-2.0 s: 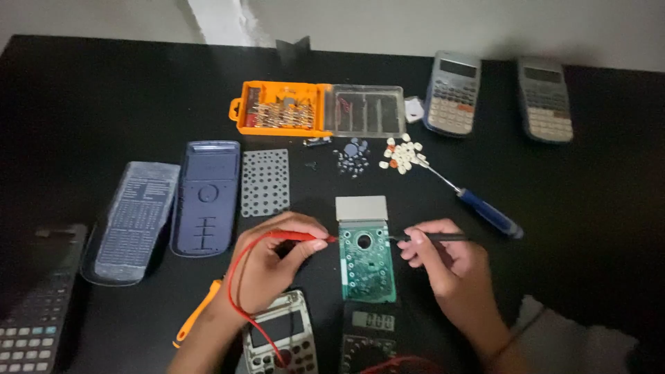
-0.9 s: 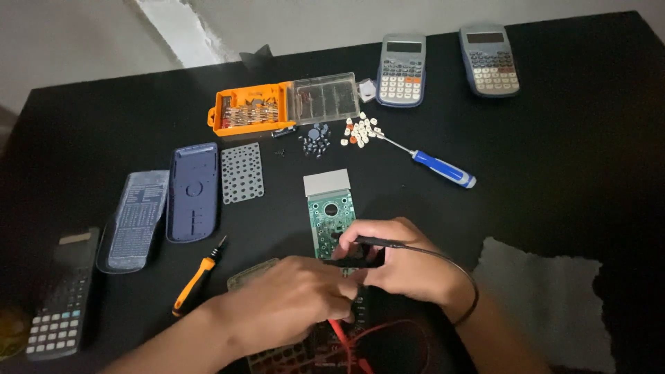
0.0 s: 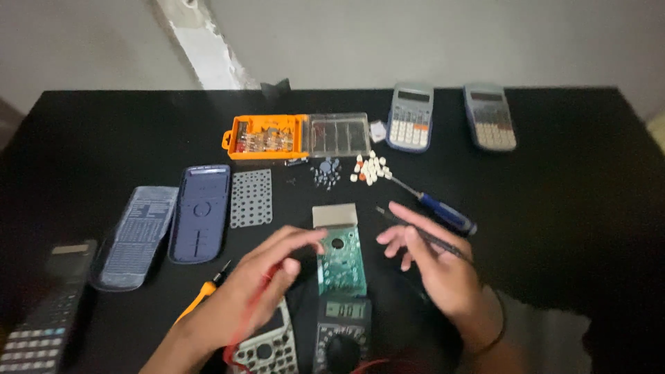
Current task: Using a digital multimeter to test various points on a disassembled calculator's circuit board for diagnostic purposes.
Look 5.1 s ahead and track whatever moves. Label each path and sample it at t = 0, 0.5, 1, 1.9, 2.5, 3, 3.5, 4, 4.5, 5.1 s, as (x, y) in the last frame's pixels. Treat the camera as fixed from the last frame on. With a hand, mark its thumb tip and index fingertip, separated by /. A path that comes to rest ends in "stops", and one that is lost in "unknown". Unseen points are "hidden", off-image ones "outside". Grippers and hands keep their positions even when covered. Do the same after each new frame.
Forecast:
red multimeter probe: (274, 272) (278, 235) (280, 227) stops
black multimeter probe: (418, 231) (407, 226) (398, 228) (393, 230) (390, 229) (391, 229) (390, 230) (391, 231) (391, 230) (390, 236)
left hand: (295, 263)/(330, 235) (274, 222)/(291, 233) (289, 229)/(292, 226) (291, 230)/(291, 224) (291, 228)/(293, 223) (291, 229)/(293, 225) (291, 230)/(290, 228) stops
right hand: (406, 233)/(391, 208) (395, 224)/(385, 222) (389, 221)/(375, 227) (382, 226)/(371, 232) (379, 225)/(368, 231) (380, 226)/(369, 231) (379, 224)/(370, 231) (380, 225)/(369, 231) (379, 227)/(368, 232) (372, 234)/(366, 235)

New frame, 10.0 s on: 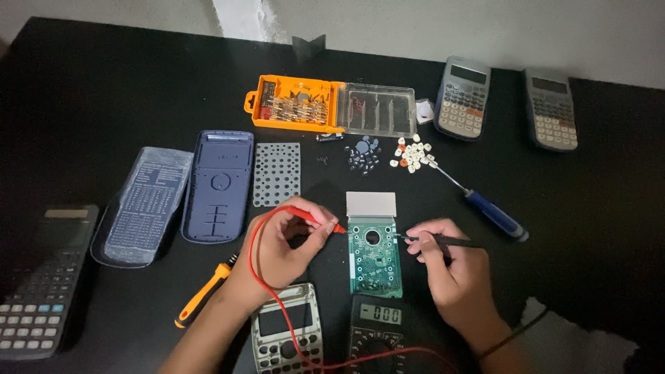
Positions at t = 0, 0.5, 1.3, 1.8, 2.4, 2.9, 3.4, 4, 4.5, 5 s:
red multimeter probe: (316, 220) (316, 220) (316, 220) (316, 220) (315, 219) (316, 220) (316, 220) (315, 221) (314, 221) (310, 354)
black multimeter probe: (441, 240) (441, 239) (440, 240) (440, 240) (439, 240) (440, 241) (440, 240) (440, 241) (460, 233) (493, 348)
left hand: (329, 227)/(327, 226) (329, 226)/(327, 228) (328, 226)/(328, 227) (330, 226)/(328, 227) (329, 226)/(327, 227) (330, 225)/(328, 227) (329, 226)/(327, 225) (331, 226)/(327, 226) (327, 229)/(325, 227) (334, 355)/(353, 351)
right hand: (423, 235)/(408, 236) (424, 236)/(408, 238) (423, 237)/(407, 237) (422, 236)/(408, 236) (422, 236)/(407, 236) (421, 236)/(407, 236) (422, 236)/(407, 238) (421, 236)/(408, 236) (455, 223)/(434, 226) (478, 343)/(434, 328)

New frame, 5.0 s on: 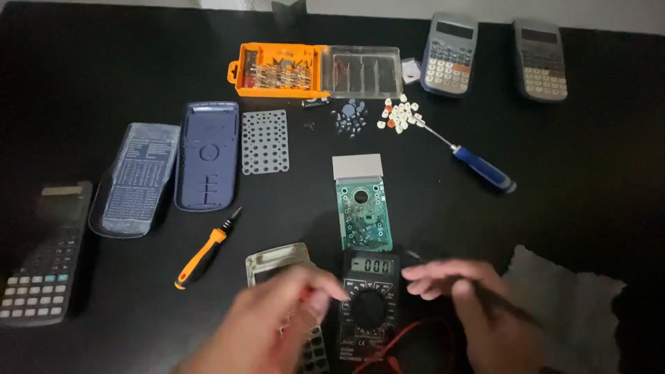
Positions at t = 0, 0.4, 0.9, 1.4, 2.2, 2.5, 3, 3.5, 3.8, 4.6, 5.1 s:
red multimeter probe: (299, 303) (371, 329) (368, 343) (324, 306) (300, 185) stops
black multimeter probe: (473, 286) (435, 308) (437, 301) (475, 273) (422, 189) stops
left hand: (323, 303)/(341, 299) (348, 316)/(362, 319) (367, 309)/(370, 314) (337, 266)/(367, 253) (307, 182)/(319, 198) (312, 183)/(316, 181) stops
right hand: (457, 280)/(418, 274) (396, 302)/(395, 286) (400, 305)/(404, 283) (456, 252)/(431, 231) (416, 181)/(394, 186) (417, 180)/(394, 186) (414, 180)/(394, 187) (414, 183)/(393, 189) stops

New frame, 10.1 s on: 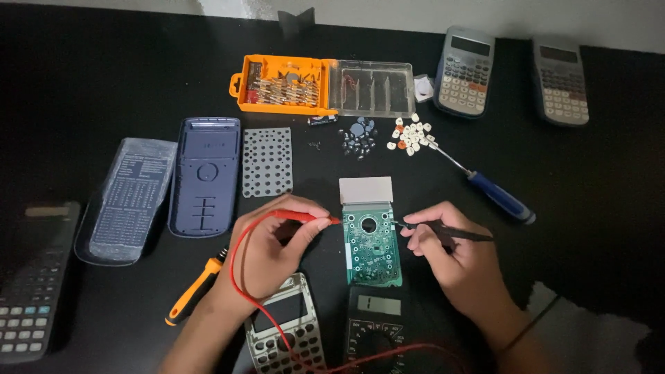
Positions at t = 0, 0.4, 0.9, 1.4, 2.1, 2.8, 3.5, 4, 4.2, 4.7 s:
red multimeter probe: (306, 217) (308, 220) (308, 221) (306, 220) (378, 347) outside outside (306, 217) stops
black multimeter probe: (445, 231) (444, 230) (445, 231) (446, 226) (454, 344) (436, 372) outside (508, 273) (483, 218) (447, 218)
black digital multimeter: (375, 340) (375, 340) (375, 340) (375, 340) (371, 364) (366, 361) (368, 360) (376, 344) stops
left hand: (326, 222)/(328, 219) (325, 226)/(329, 220) (326, 226)/(330, 221) (324, 226)/(328, 221) (374, 345)/(368, 347) (381, 359)/(388, 366) (371, 343)/(390, 350) (310, 213)/(335, 216) (320, 206)/(329, 204) (325, 219)/(324, 205)
right hand: (418, 227)/(406, 225) (417, 227)/(405, 225) (419, 226)/(406, 225) (430, 219)/(415, 223) outside/(418, 370) outside/(392, 358) outside (517, 289)/(485, 224) (479, 201)/(434, 205) (430, 209)/(416, 216)

